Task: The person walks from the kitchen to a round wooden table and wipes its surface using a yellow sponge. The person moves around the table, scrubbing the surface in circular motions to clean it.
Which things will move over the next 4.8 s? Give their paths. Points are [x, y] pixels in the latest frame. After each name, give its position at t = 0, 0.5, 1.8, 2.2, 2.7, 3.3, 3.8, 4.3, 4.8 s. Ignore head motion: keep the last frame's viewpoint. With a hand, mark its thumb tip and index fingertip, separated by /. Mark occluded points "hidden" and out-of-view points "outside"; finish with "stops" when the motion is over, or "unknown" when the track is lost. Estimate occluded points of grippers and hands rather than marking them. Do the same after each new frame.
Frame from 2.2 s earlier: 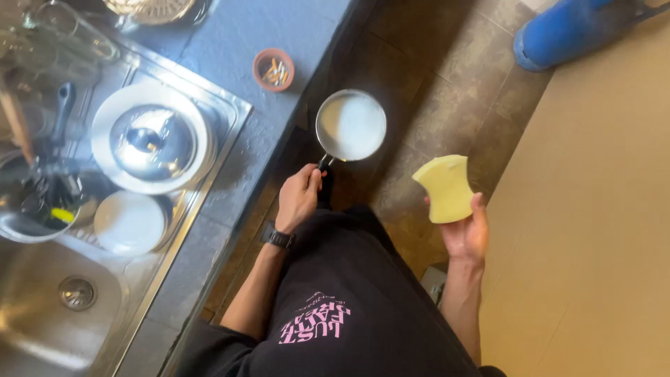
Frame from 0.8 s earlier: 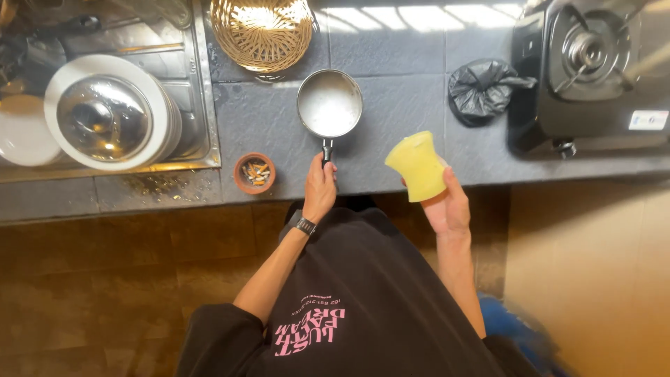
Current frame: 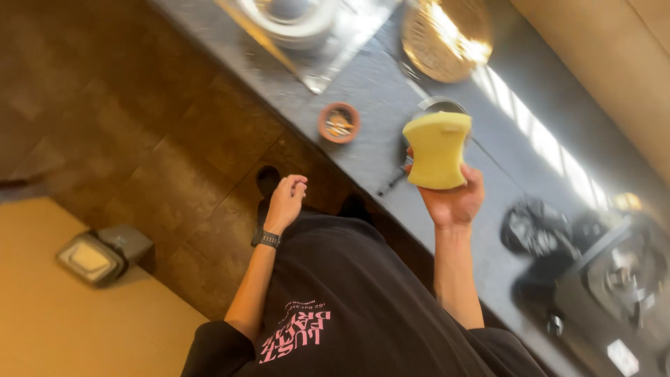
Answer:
yellow sponge: [437, 151] [110, 65] outside outside outside outside outside outside outside
left hand: [301, 185]/[305, 181] [140, 156]/[146, 151] outside outside outside outside outside outside outside
right hand: [463, 165]/[446, 132] [104, 37]/[112, 42] outside outside outside outside outside outside outside

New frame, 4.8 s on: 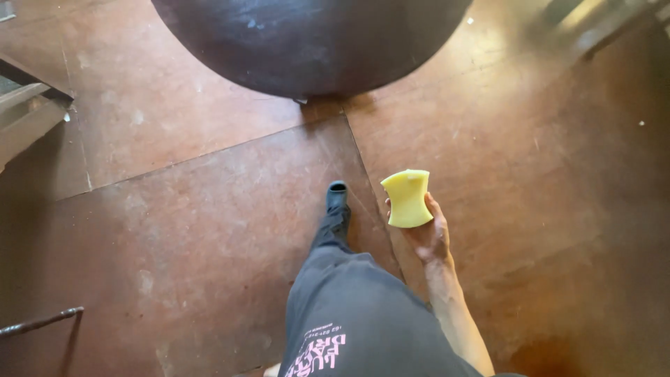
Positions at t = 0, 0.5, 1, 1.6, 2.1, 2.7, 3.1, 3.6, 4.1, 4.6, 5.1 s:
yellow sponge: [407, 199] [415, 51] outside outside [357, 12] [334, 5] outside outside [317, 24] outside [355, 15]
left hand: [294, 266]/[289, 264] [273, 79]/[257, 64] [289, 59]/[273, 43] [290, 52]/[274, 34] [291, 54]/[274, 38] stops
right hand: [426, 193]/[412, 187] [431, 40]/[418, 43] outside [346, 7]/outside [345, 24]/[347, 14] [329, 18]/[323, 9] outside outside [322, 42]/[304, 18] [391, 8]/outside [350, 16]/[358, 20]

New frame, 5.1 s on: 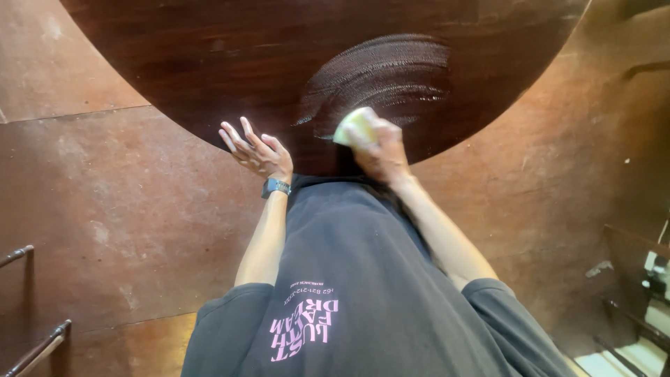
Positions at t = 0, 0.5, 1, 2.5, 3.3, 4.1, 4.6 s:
yellow sponge: [357, 128] [415, 101] [435, 132] [293, 139] [252, 139] [265, 155] [357, 165]
left hand: [262, 138]/[243, 119] [262, 140]/[246, 120] [270, 138]/[248, 120] [254, 140]/[236, 111] [225, 120]/[207, 83] [226, 123]/[209, 82] [225, 118]/[210, 78]
right hand: [349, 131]/[359, 132] [406, 117]/[428, 101] [426, 146]/[444, 126] [289, 157]/[277, 131] [242, 158]/[236, 134] [260, 176]/[250, 151] [343, 168]/[357, 153]

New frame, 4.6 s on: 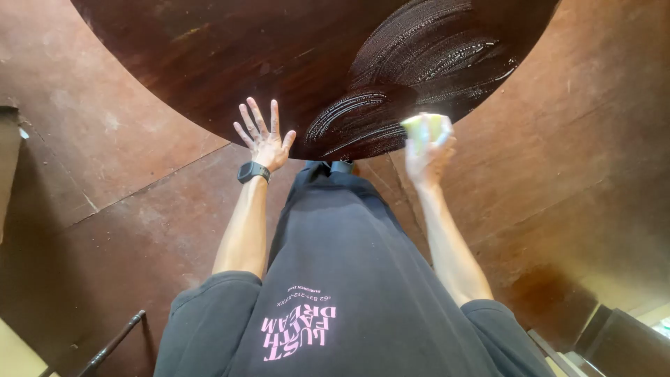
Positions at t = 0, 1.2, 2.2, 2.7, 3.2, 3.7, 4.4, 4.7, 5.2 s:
yellow sponge: [425, 131] [266, 97] [339, 58] [245, 22] [368, 53] [284, 92] [268, 146] [337, 156] [241, 113]
left hand: [294, 132]/[275, 101] [232, 106]/[219, 62] [230, 109]/[220, 63] [231, 109]/[222, 64] [230, 109]/[221, 64] [231, 109]/[223, 63] [231, 108]/[221, 63] [225, 123]/[220, 86] [204, 113]/[210, 94]
right hand: [411, 139]/[422, 119] [260, 115]/[258, 99] [322, 62]/[331, 43] [236, 41]/[236, 19] [357, 56]/[371, 42] [276, 107]/[273, 84] [261, 161]/[257, 139] [324, 164]/[337, 147] [235, 126]/[233, 103]

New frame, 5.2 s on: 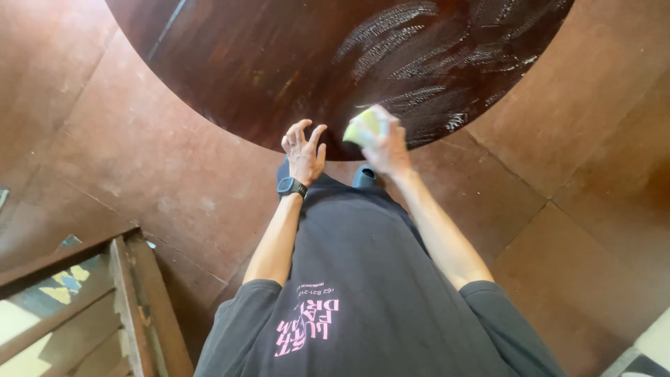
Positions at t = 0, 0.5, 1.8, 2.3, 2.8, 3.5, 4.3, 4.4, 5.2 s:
yellow sponge: [365, 128] [369, 100] [366, 88] [295, 95] [370, 64] [387, 59] [321, 80] [366, 92] [369, 135]
left hand: [323, 146]/[326, 128] [268, 119]/[255, 94] [269, 129]/[260, 83] stops
right hand: [361, 142]/[357, 122] [365, 113]/[370, 86] [354, 82]/[368, 66] [288, 121]/[284, 80] [352, 77]/[370, 44] [370, 72]/[390, 42] [313, 84]/[319, 72] [359, 109]/[363, 87] [360, 148]/[367, 121]

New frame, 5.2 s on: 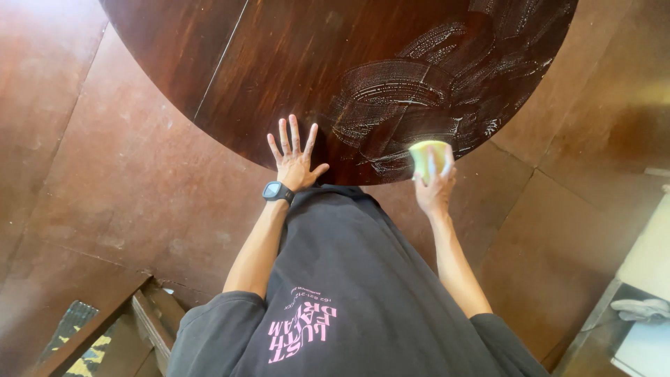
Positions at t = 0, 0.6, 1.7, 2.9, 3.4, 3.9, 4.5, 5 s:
yellow sponge: [430, 160] [365, 169] [306, 149] [362, 160] [288, 137] [330, 100] [367, 122] [268, 93]
left hand: [328, 167]/[315, 125] [328, 166]/[314, 124] [245, 121]/[240, 81] [245, 137]/[241, 82] stops
right hand: [420, 172]/[428, 148] [358, 189]/[359, 163] [297, 166]/[301, 140] [346, 165]/[368, 148] [282, 155]/[281, 128] [315, 113]/[329, 86] [355, 127]/[374, 104] [262, 115]/[260, 81]

